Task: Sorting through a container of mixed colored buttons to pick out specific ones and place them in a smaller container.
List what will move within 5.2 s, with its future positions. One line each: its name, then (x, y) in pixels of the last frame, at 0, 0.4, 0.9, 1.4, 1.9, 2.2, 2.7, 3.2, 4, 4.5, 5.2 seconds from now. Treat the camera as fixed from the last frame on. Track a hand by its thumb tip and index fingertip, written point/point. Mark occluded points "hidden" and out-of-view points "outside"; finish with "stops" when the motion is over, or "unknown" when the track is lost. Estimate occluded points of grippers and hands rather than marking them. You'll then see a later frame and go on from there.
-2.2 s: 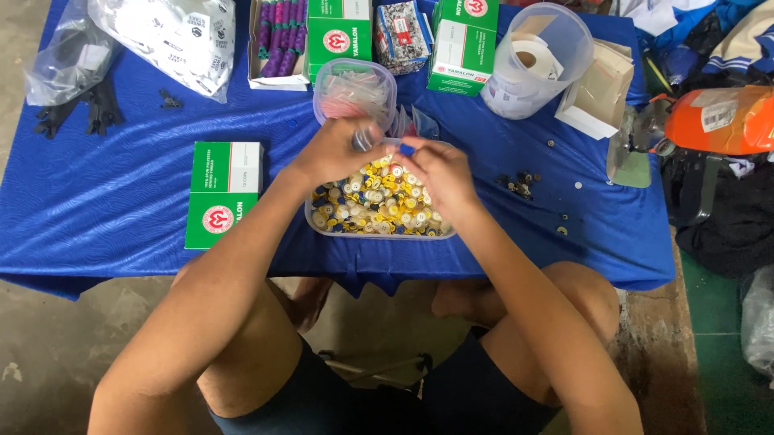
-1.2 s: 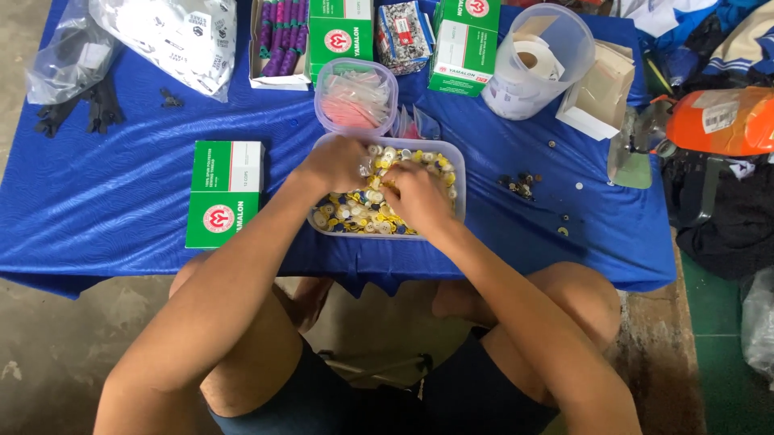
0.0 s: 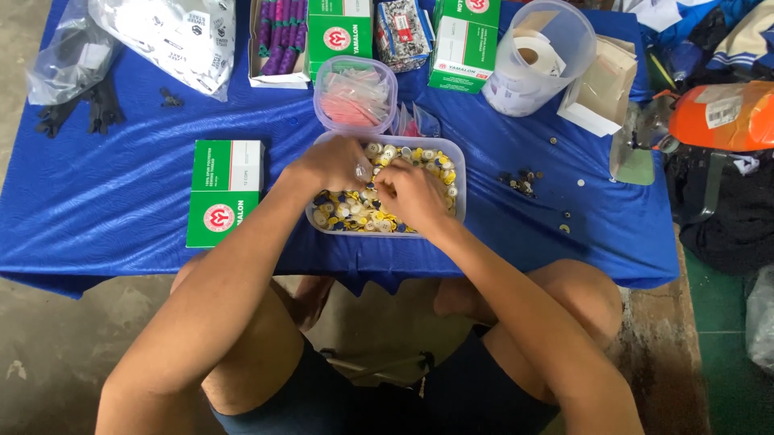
small clear plastic bag: (362, 170) (373, 180) (359, 181) (370, 169) (382, 186) (378, 180) (372, 157) (369, 144) (370, 142) (362, 173) (364, 176)
few blue buttons: hidden hidden hidden hidden hidden hidden (390, 170) (396, 160) (398, 156) (388, 189) (389, 185)
left hand: (367, 187)/(369, 176) (375, 193)/(371, 179) (364, 208)/(362, 175) (371, 181)/(375, 168) (383, 202)/(380, 188) (381, 189)/(370, 176) (384, 169)/(383, 167) (390, 159)/(392, 151) (392, 156)/(399, 147) (362, 192)/(354, 165) (366, 193)/(358, 173)
right hand: (382, 186)/(377, 183) (400, 213)/(393, 215) (411, 196)/(407, 204) (408, 186)/(395, 179) (393, 198)/(392, 195) (387, 199)/(393, 190) (391, 178)/(387, 171) (393, 169)/(391, 156) (397, 160)/(396, 148) (391, 192)/(387, 183) (392, 189)/(389, 179)

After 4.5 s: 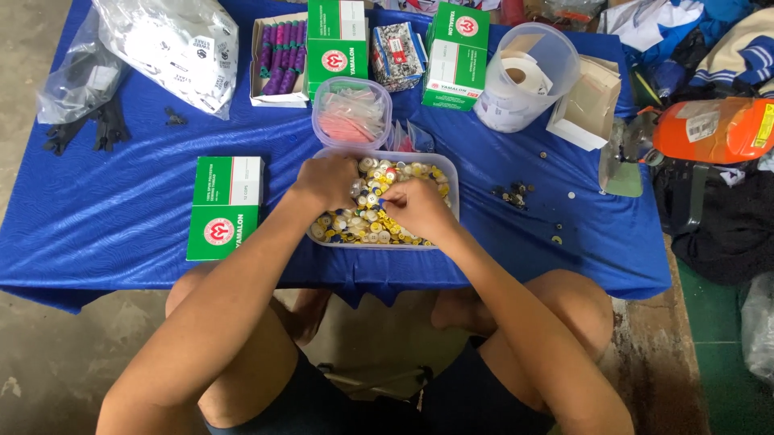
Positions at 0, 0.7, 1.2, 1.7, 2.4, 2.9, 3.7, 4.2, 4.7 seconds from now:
small clear plastic bag: (357, 187) (359, 190) (360, 182) (360, 167) (358, 189) (364, 186) (362, 183) (361, 169) (360, 160)
few blue buttons: (381, 202) (382, 198) (386, 195) (378, 192) (379, 193) (380, 194) (372, 196) (376, 182) (385, 175)
left hand: (356, 205)/(349, 179) (360, 207)/(353, 187) (365, 193)/(360, 185) (382, 183)/(377, 178) (366, 205)/(362, 180) (368, 193)/(364, 183) (372, 199)/(370, 183) (373, 185)/(377, 178) (377, 173)/(385, 167)
right hand: (384, 205)/(380, 196) (385, 201)/(382, 193) (387, 198)/(387, 190) (375, 182)/(372, 180) (378, 192)/(371, 186) (383, 193)/(380, 193) (370, 203)/(371, 195) (379, 188)/(376, 180) (390, 178)/(380, 163)

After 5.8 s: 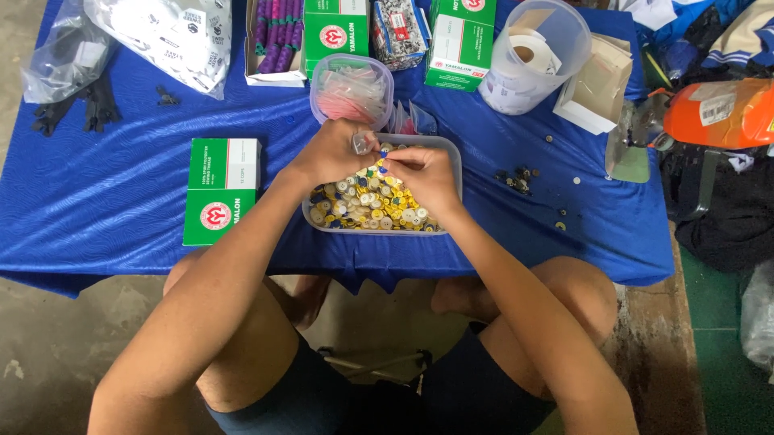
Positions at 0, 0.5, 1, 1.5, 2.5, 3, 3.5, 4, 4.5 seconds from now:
small clear plastic bag: (363, 143) (356, 142) (365, 144) (361, 126) (385, 160) (387, 157) (387, 144) (359, 173) (374, 147)
few blue buttons: (382, 166) (388, 160) (398, 165) (396, 158) (389, 158) hidden hidden hidden hidden
left hand: (378, 157)/(380, 151) (371, 165)/(371, 162) (387, 157)/(389, 149) (395, 134)/(394, 125) (412, 174)/(406, 164) (414, 175)/(409, 164) (418, 161)/(410, 144) (363, 184)/(347, 179) (376, 155)/(369, 149)
right hand: (388, 166)/(388, 153) (391, 158)/(391, 146) (397, 156)/(388, 153) (403, 153)/(394, 150) (399, 151)/(379, 141) (398, 147)/(387, 125) (407, 139)/(406, 140) (407, 194)/(413, 198) (403, 172)/(393, 167)

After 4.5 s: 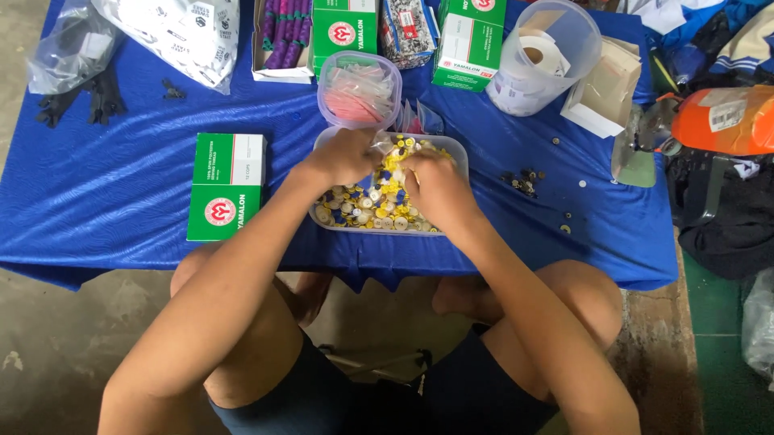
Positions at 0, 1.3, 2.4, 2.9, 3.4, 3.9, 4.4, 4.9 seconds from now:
small clear plastic bag: (381, 144) (354, 131) (373, 175) (372, 170) (373, 163) (375, 177) (378, 173) (376, 169)
left hand: (382, 152)/(375, 146) (353, 145)/(350, 140) (364, 184)/(358, 184) (379, 182)/(363, 185) (377, 183)/(368, 179) (376, 199)/(364, 190) (379, 193)/(365, 189) (380, 189)/(363, 188)
right hand: (409, 170)/(399, 164) (343, 191)/(346, 196) (392, 190)/(392, 187) (379, 189)/(383, 182) (391, 185)/(387, 176) (394, 189)/(390, 185) (392, 191)/(389, 186) (388, 179)/(387, 173)

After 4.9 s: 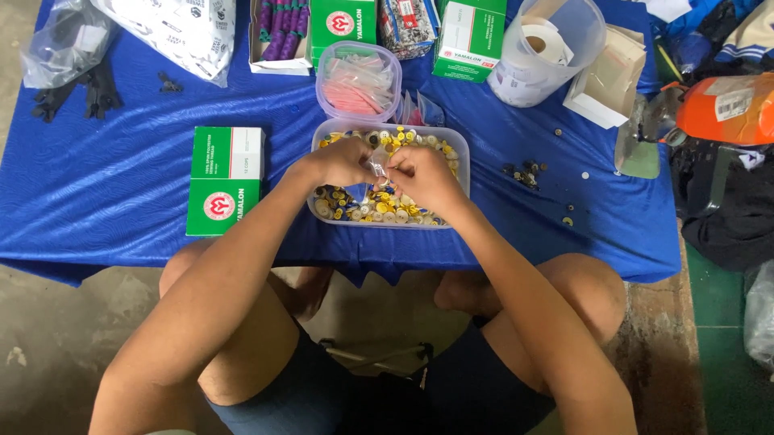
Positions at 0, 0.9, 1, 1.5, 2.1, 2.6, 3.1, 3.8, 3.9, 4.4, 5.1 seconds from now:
small clear plastic bag: (377, 163) (382, 161) (385, 166) (385, 164) (384, 163) (388, 142) (384, 131) (402, 155) (401, 155) (403, 151) (383, 177)
few blue buttons: hidden (408, 140) (408, 139) hidden hidden (409, 175) (413, 163) (420, 144) (419, 145) hidden hidden
left hand: (382, 184)/(365, 182) (375, 169)/(381, 152) (380, 173)/(384, 155) (379, 172)/(385, 161) (384, 179)/(380, 167) (395, 153)/(408, 144) (410, 148)/(401, 135) (423, 174)/(399, 172) (421, 171)/(400, 168) (420, 167)/(404, 160) (380, 191)/(379, 171)
right hand: (389, 173)/(388, 167) (406, 141)/(413, 139) (406, 142)/(414, 143) (425, 132)/(415, 136) (397, 174)/(392, 163) (416, 141)/(403, 158) (426, 144)/(411, 148) (429, 149)/(417, 127) (424, 152)/(413, 125) (421, 144)/(410, 122) (422, 175)/(419, 166)

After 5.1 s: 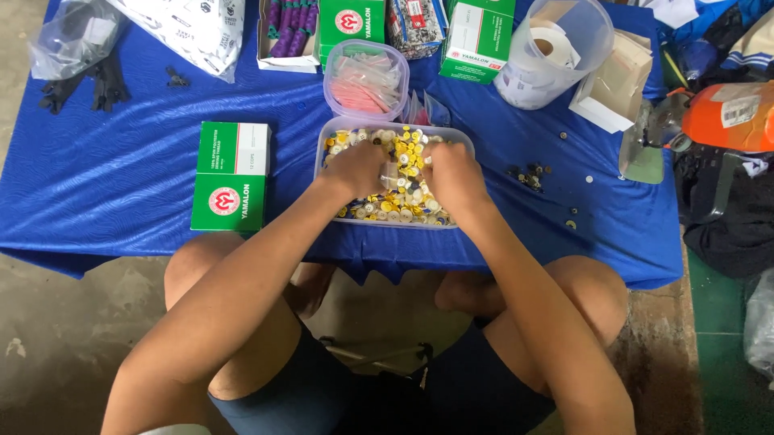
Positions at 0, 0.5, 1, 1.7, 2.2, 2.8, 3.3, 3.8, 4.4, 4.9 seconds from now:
small clear plastic bag: (388, 174) (391, 167) (395, 160) (385, 159) (383, 123) (401, 125) (405, 146) (403, 143) (372, 139) (378, 147)
blue button: hidden hidden hidden hidden (405, 144) (419, 143) (421, 139) (415, 137) hidden hidden
left hand: (386, 188)/(385, 168) (386, 181)/(379, 169) (386, 170)/(383, 160) (378, 170)/(369, 158) (399, 140)/(399, 137) (422, 131)/(427, 128) (424, 162)/(413, 149) (427, 155)/(412, 158) (382, 145)/(367, 145) (386, 153)/(367, 148)
right hand: (428, 173)/(425, 164) (430, 210)/(428, 200) (419, 178)/(414, 181) (396, 190)/(394, 183) (403, 143)/(402, 137) (419, 142)/(410, 129) (434, 141)/(410, 128) (416, 139)/(406, 117) (447, 159)/(445, 155) (415, 165)/(398, 150)

